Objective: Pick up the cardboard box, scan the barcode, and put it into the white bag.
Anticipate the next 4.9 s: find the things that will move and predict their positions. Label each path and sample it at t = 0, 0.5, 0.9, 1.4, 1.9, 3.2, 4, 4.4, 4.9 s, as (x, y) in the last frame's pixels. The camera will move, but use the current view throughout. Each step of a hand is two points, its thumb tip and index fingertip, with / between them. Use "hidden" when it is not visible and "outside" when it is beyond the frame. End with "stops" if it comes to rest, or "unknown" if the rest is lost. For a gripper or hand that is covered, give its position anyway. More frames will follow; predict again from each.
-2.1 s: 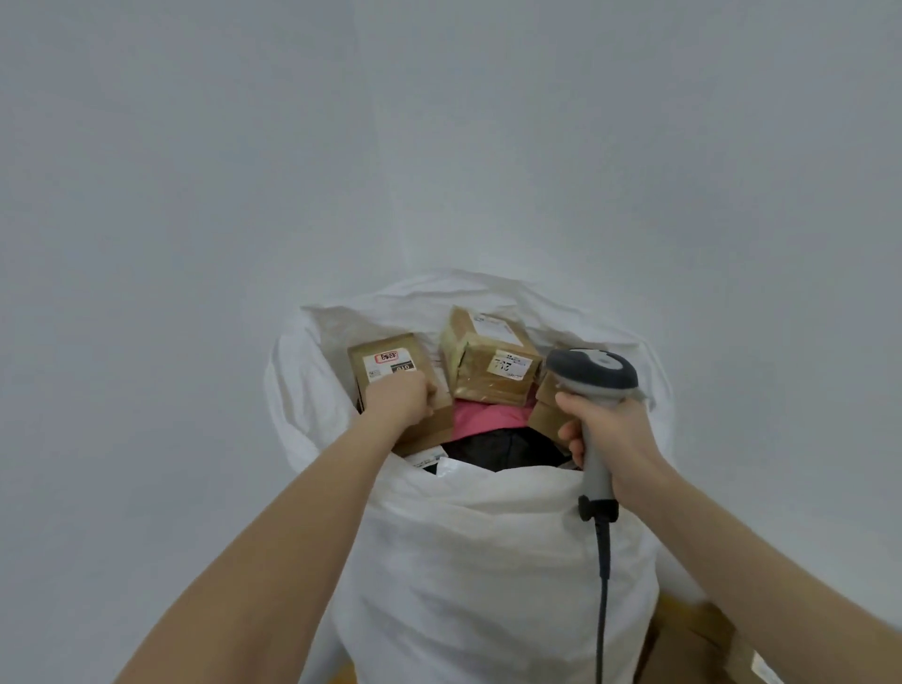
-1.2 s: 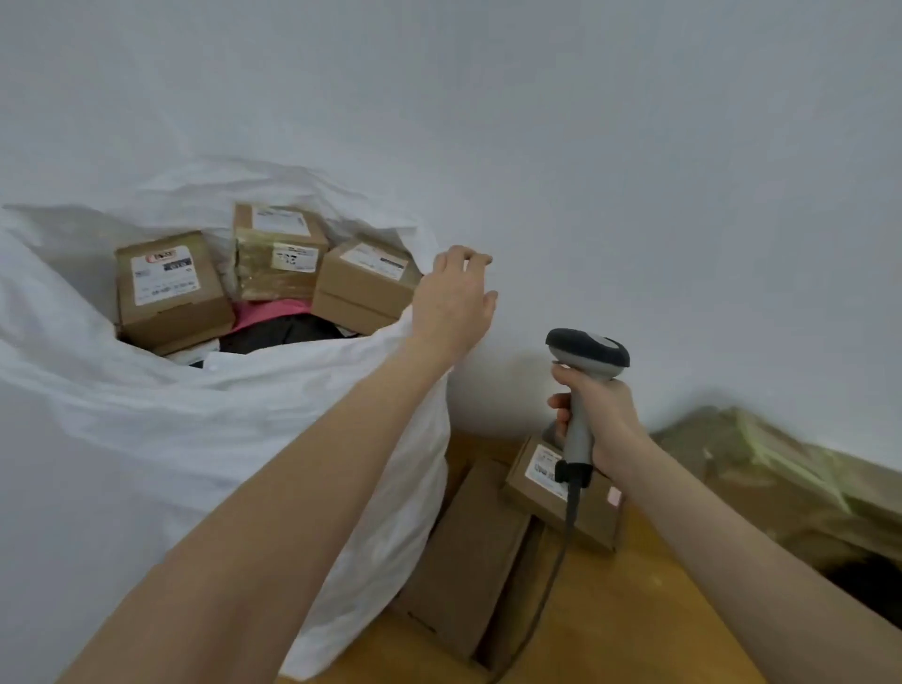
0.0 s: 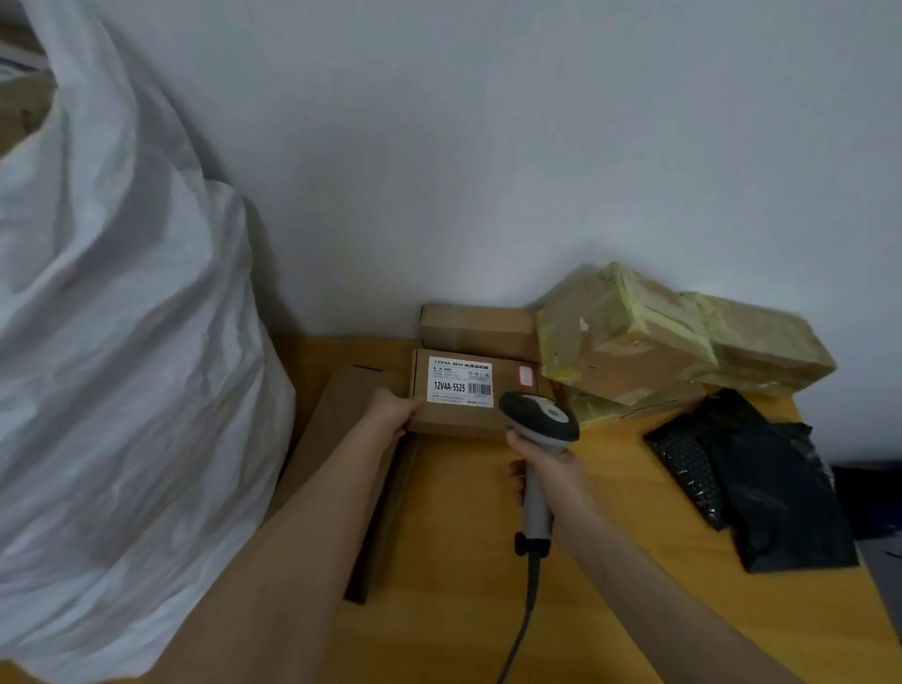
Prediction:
handheld barcode scanner: (538, 458) (568, 452) (559, 458) (529, 543) (496, 434) outside (63, 212) (459, 350) (520, 441)
cardboard box with 12V4A label: (475, 392) (491, 406) (474, 388) (437, 388) (409, 263) outside outside stops
long cardboard box with red stamp: (345, 472) (345, 472) (345, 472) (345, 472) (345, 472) (345, 472) (345, 472) (345, 472) (362, 481)
left hand: (423, 400)/(399, 399) (455, 419)/(432, 424) (422, 406)/(401, 402) (366, 409)/(343, 392) (313, 295)/(306, 294) outside outside (366, 245)/(335, 195) (395, 424)/(355, 392)
right hand: (502, 440)/(508, 453) (532, 440)/(551, 425) (524, 446)/(532, 451) (475, 532)/(489, 565) (429, 417)/(440, 433) outside outside (405, 325)/(417, 337) (484, 429)/(487, 446)

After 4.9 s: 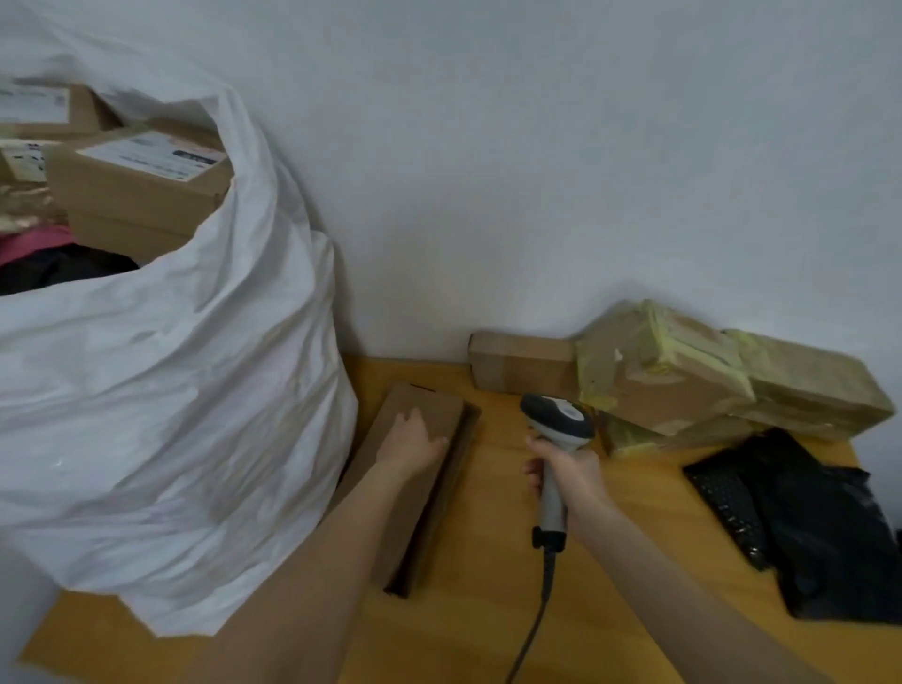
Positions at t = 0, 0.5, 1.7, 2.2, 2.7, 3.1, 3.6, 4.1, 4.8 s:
handheld barcode scanner: (555, 456) (496, 485) (578, 463) (590, 469) (592, 523) (591, 535) (598, 587) (583, 633) (601, 667)
long cardboard box with red stamp: (413, 487) (423, 510) (465, 427) (475, 428) (481, 470) (469, 450) (462, 401) (474, 400) (474, 399)
left hand: (445, 435)/(412, 405) (414, 456)/(394, 445) (391, 346)/(416, 379) (360, 364)/(412, 416) (422, 499)/(432, 473) (430, 460)/(426, 458) (430, 447)/(426, 430) (437, 441)/(430, 421) (434, 440)/(427, 418)
right hand: (523, 442)/(525, 458) (472, 464)/(479, 474) (540, 420)/(533, 430) (543, 435)/(549, 445) (541, 509)/(556, 501) (548, 542)/(558, 510) (547, 575)/(559, 594) (528, 615)/(539, 658) (538, 641)/outside

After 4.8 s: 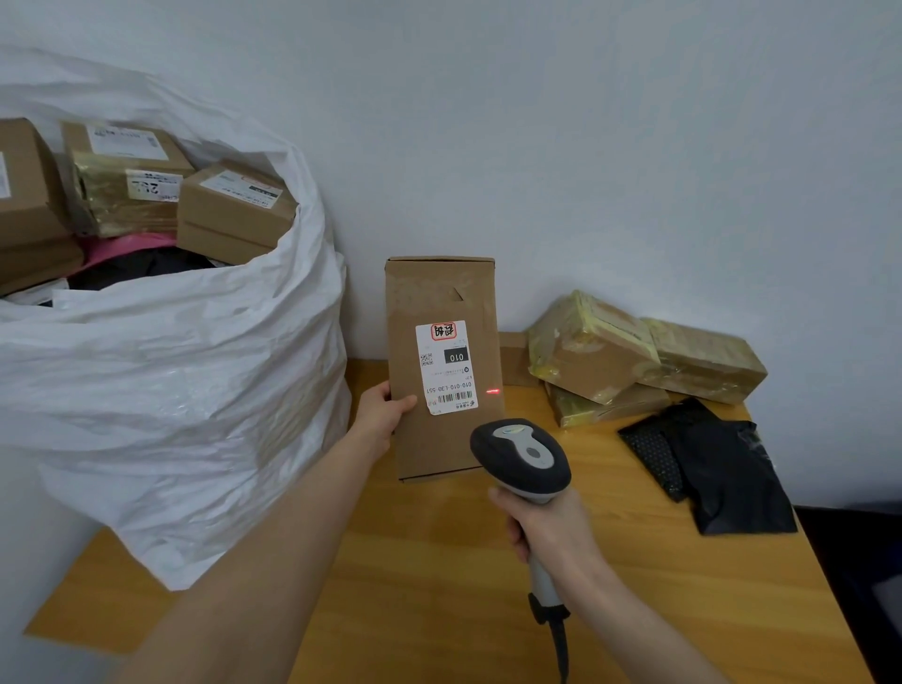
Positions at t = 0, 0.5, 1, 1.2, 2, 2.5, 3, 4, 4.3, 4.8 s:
handheld barcode scanner: (530, 501) (530, 503) (526, 502) (525, 501) (333, 199) (285, 216) (325, 239) (275, 166) (313, 244) (344, 233)
long cardboard box with red stamp: (445, 367) (447, 366) (447, 365) (449, 364) outside (99, 190) (95, 186) (146, 167) (163, 208) (154, 186)
large white woven bag: (169, 353) (169, 353) (169, 353) (169, 353) (169, 353) (169, 353) (169, 353) (146, 336) (176, 352) (206, 355)
left hand: (414, 396)/(408, 383) (417, 395)/(410, 381) (419, 392)/(411, 380) (418, 391)/(412, 379) outside outside outside (89, 175)/(85, 141) (125, 228)/(136, 234) (96, 175)/(93, 192)
right hand: (489, 493)/(501, 520) (487, 490)/(493, 509) (484, 494)/(494, 522) (486, 492)/(494, 517) (284, 179)/(292, 207) (237, 199)/(255, 208) (282, 228)/(305, 227) (240, 181)/(240, 163) (279, 256)/(292, 244) (309, 234)/(319, 224)

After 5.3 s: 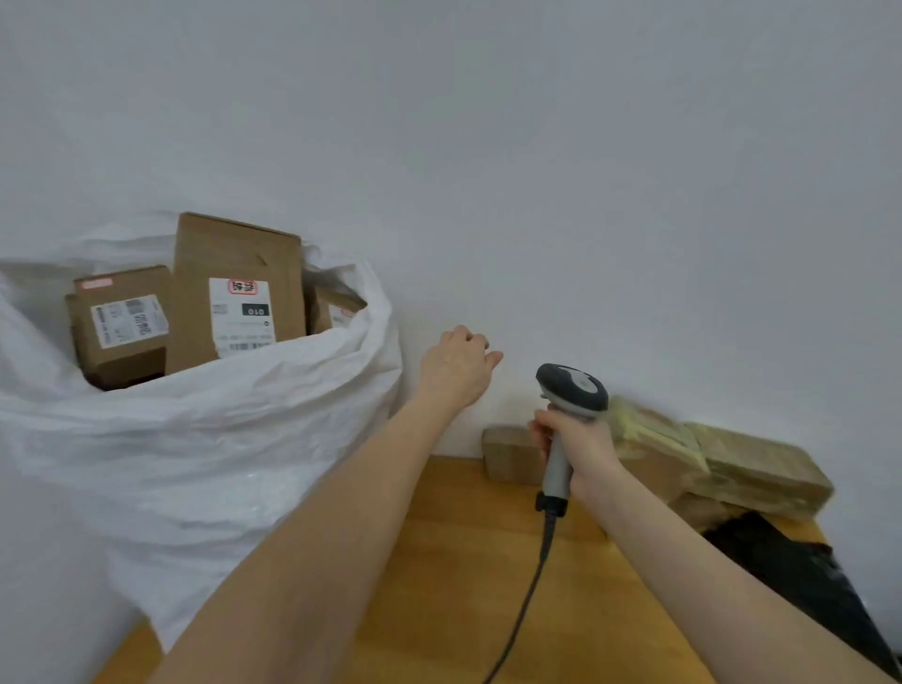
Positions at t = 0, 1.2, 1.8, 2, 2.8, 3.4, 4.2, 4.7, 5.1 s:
handheld barcode scanner: (565, 427) (722, 595) (654, 502) (628, 506) (588, 579) (602, 560) (217, 241) (146, 250) (36, 316)
yellow-taped cardboard box: (653, 448) (649, 562) (575, 506) (539, 492) (506, 502) (513, 493) (85, 243) (60, 296) outside
large white woven bag: (211, 444) (211, 444) (211, 444) (211, 444) (211, 444) (211, 444) (211, 444) (210, 423) (145, 423)
left hand: (494, 344)/(480, 341) (626, 546)/(595, 530) (534, 502)/(526, 502) (498, 493)/(487, 486) (471, 507)/(451, 498) (478, 497)/(456, 488) (29, 245)/(81, 287) outside outside
right hand: (533, 422)/(540, 421) (694, 558)/(711, 577) (618, 488)/(623, 483) (592, 488)/(602, 486) (544, 563)/(549, 581) (557, 547)/(562, 565) (142, 226)/(179, 221) (88, 260)/(123, 247) outside/(34, 324)

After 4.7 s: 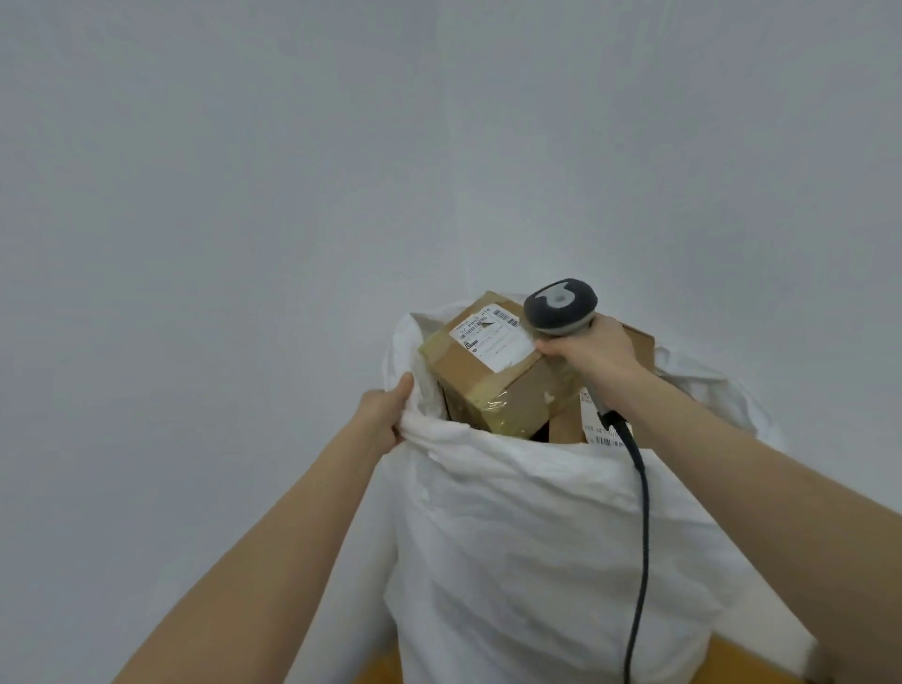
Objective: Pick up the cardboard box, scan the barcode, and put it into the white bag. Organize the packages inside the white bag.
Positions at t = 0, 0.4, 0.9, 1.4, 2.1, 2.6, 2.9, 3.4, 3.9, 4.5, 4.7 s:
handheld barcode scanner: (575, 338) (462, 373) (465, 376) (399, 427) (644, 379) (734, 387) (728, 395) (723, 421) (762, 384) (695, 306) (713, 316)
long cardboard box with red stamp: (606, 402) (606, 402) (606, 402) (606, 402) (606, 402) (606, 402) (606, 402) (606, 402) (570, 399) (528, 381) (526, 393)
yellow-taped cardboard box: (496, 364) (399, 381) (399, 394) (352, 416) (425, 404) stops
large white woven bag: (557, 515) (520, 498) (532, 508) (510, 507) (533, 540) (571, 520) (560, 511) (542, 533) (536, 493) (516, 478) (519, 482)
left hand: (413, 371)/(411, 395) (326, 317)/(320, 347) (345, 387)/(334, 397) (316, 387)/(303, 393) (463, 366)/(443, 331) (549, 298)/(545, 306) (541, 348)/(527, 353) (562, 467)/(538, 463) (606, 425)/(586, 363) (541, 412)/(540, 372) (533, 425)/(539, 380)
right hand: (530, 338)/(553, 331) (428, 406)/(452, 378) (432, 397)/(449, 382) (383, 452)/(403, 426) (593, 368)/(608, 373) (681, 355)/(700, 366) (682, 362)/(702, 378) (678, 394)/(693, 405) (724, 375)/(743, 377) (667, 315)/(671, 297) (683, 328)/(689, 309)

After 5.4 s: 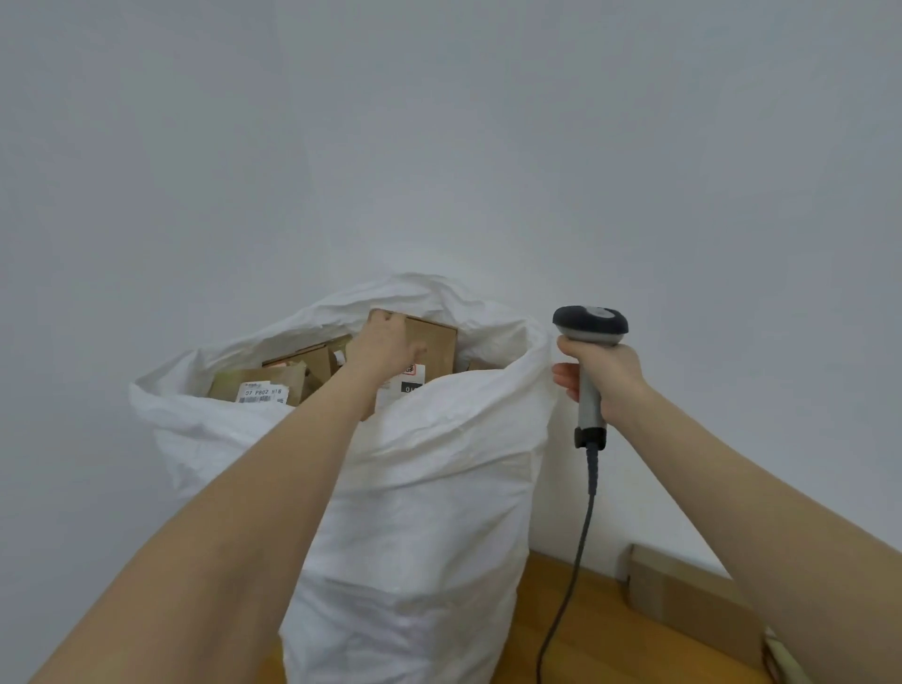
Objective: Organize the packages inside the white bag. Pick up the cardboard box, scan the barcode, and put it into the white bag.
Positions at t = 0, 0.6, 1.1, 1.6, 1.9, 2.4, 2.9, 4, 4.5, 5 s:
handheld barcode scanner: (591, 364) (763, 506) (850, 656) (818, 682) outside outside outside outside outside (808, 563)
small flat cardboard box with sticker: (695, 604) (695, 604) (691, 610) outside outside outside (702, 642) (699, 638) (697, 627) (642, 470)
left hand: (416, 340)/(399, 322) (662, 448)/(643, 410) (700, 575)/(685, 546) (674, 588)/(657, 581) (664, 641)/(635, 605) (667, 635)/(640, 628) (706, 574)/(689, 568) (717, 653)/(685, 616) (716, 644)/(686, 611) (659, 492)/(627, 465)
right hand: (557, 344)/(564, 349) (724, 473)/(728, 486) (808, 615)/(815, 633) (780, 641)/(790, 663) outside outside outside outside outside (752, 540)/(746, 543)

